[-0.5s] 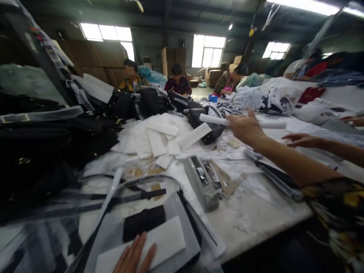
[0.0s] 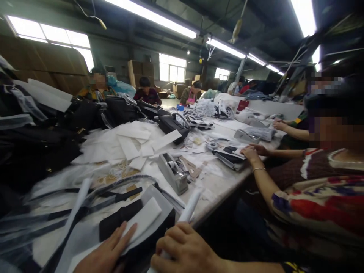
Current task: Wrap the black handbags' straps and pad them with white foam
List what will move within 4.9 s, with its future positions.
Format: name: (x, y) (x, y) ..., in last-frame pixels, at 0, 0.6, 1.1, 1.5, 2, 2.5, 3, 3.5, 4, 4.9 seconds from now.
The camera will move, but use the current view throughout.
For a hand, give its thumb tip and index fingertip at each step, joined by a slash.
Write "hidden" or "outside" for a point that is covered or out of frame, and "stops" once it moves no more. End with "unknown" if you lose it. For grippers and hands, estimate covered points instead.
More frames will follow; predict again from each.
black handbag with translucent wrap: (124, 227) (125, 230) (122, 238) (123, 231) (123, 231) (123, 231) (111, 227) (106, 222) (103, 223) (107, 228)
white foam pad: (122, 237) (125, 232) (120, 240) (121, 242) (116, 245) (110, 248) (90, 240) (87, 233) (83, 235) (96, 235)
translucent wrapping strip: (181, 224) hidden hidden hidden hidden hidden (167, 205) (169, 207) (167, 204) (156, 265)
left hand: (112, 258)/(133, 226) (116, 254)/(134, 221) (121, 271)/(133, 231) (118, 269)/(139, 231) unknown
right hand: (156, 259)/(156, 260) outside (154, 268)/outside (159, 234)/(147, 232) unknown

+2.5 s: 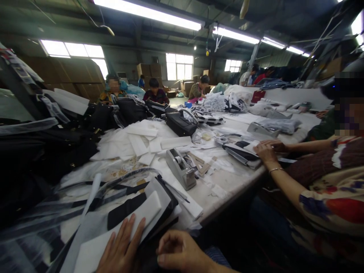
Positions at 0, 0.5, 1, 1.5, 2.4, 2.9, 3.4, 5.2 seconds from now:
black handbag with translucent wrap: (128, 222) (119, 214) (114, 209) (112, 210) (116, 215) (128, 222) stops
white foam pad: (121, 234) (101, 224) (99, 218) (95, 219) (106, 220) (131, 228) stops
translucent wrapping strip: hidden (173, 197) (176, 200) (174, 198) (162, 254) (153, 205) (160, 193) (152, 210)
left hand: (135, 249)/(142, 223) (116, 233)/(115, 207) (114, 227)/(108, 201) (114, 223)/(105, 200) (117, 232)/(119, 208) (137, 243)/(151, 224) (133, 245)/(149, 225) (135, 240)/(149, 223)
right hand: (157, 267)/(161, 252) (178, 208)/(169, 204) (183, 188)/(180, 191) (171, 213)/(172, 214) (161, 266)/(158, 263) (155, 185)/(150, 186) (147, 184)/(153, 180) (149, 207)/(150, 209)

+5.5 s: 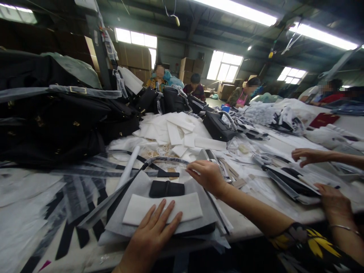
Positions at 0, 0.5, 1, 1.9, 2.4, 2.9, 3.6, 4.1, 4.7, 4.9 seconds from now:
translucent wrapping strip: (187, 186) (190, 207) (191, 214) (190, 211) (187, 210) (190, 237) outside (192, 216) (191, 208) (192, 206)
left hand: (165, 225)/(182, 214) (166, 226)/(181, 213) (165, 228)/(181, 213) (185, 245)/(195, 225) (181, 238)/(192, 222) (180, 235)/(192, 219) (177, 231)/(192, 220) (181, 237)/(188, 227) (180, 231)/(191, 219) (176, 230)/(191, 219)
right hand: (187, 170)/(188, 172) (199, 221)/(195, 219) (198, 241)/(195, 239) (189, 202)/(185, 197) (184, 190)/(187, 191) outside/(187, 267) outside (196, 215)/(187, 213) (186, 204)/(186, 191) (187, 198)/(188, 190)

